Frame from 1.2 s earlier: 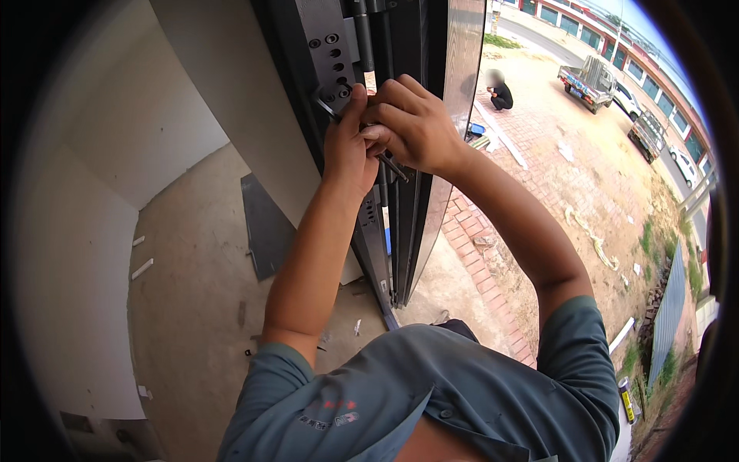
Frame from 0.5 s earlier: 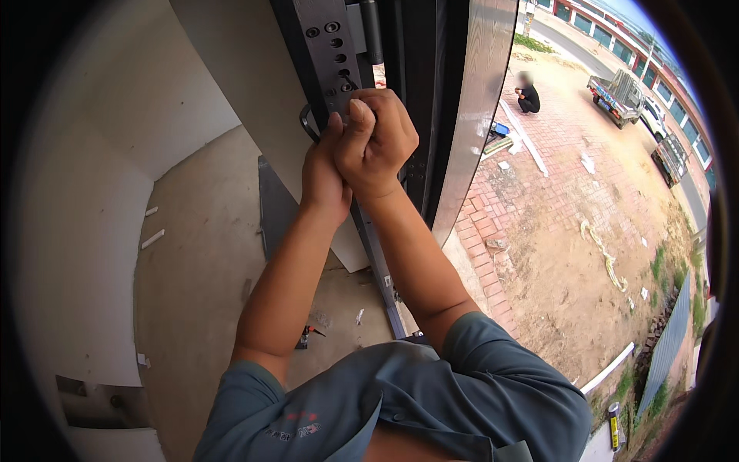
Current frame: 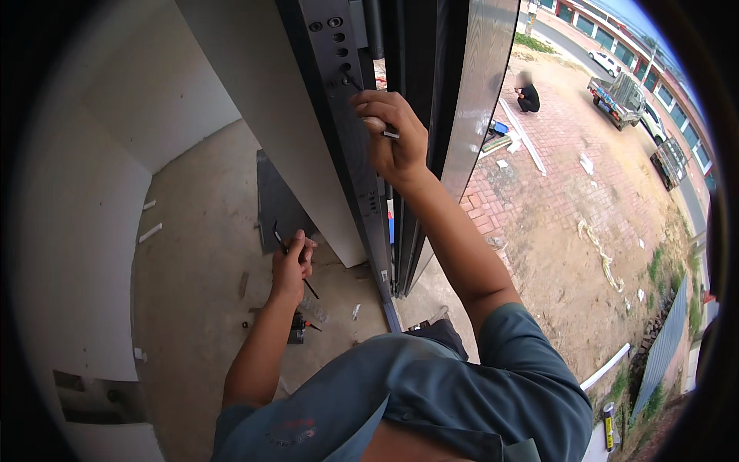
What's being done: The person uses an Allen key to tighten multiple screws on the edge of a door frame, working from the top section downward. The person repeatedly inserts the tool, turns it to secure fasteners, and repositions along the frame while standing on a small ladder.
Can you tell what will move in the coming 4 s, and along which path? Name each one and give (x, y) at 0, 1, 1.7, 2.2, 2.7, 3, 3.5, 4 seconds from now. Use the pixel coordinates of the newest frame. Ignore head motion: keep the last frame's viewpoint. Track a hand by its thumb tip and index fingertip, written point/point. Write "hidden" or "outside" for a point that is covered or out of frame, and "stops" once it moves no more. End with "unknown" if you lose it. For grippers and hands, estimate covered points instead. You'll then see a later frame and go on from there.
long Allen key: (294, 263) (350, 115) (346, 115) (347, 116) (342, 119) (344, 123) (350, 122) (359, 121)
short Allen key: (372, 109) (367, 103) (363, 103) (360, 103) (360, 108) (364, 109) (370, 105) (368, 83)
left hand: (300, 230)/(311, 246) (351, 60)/(376, 70) (344, 62)/(362, 81) (342, 64)/(371, 71) (345, 69)/(360, 91) (352, 70)/(368, 90) (357, 69)/(380, 90) (363, 64)/(387, 86)
right hand: (363, 113)/(365, 110) (373, 120)/(367, 98) (381, 134)/(365, 104) (354, 132)/(365, 117) (391, 83)/(392, 54) (388, 66)/outside (388, 57)/outside outside

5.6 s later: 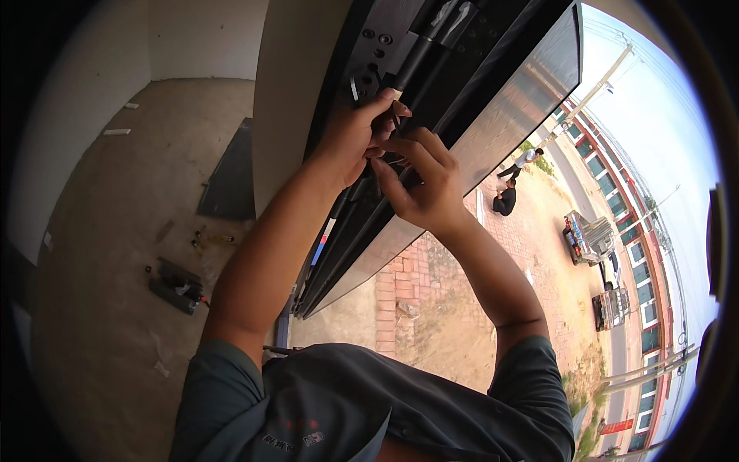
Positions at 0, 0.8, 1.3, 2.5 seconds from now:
long Allen key: (365, 133) (371, 142) (360, 118) (368, 110)
left hand: (390, 91)/(404, 114) (399, 116)/(403, 129) (386, 72)/(406, 93) (378, 65)/(396, 80)
right hand: (384, 163)/(389, 146) (397, 139)/(384, 142) (384, 121)/(373, 129) (407, 112)/(401, 105)

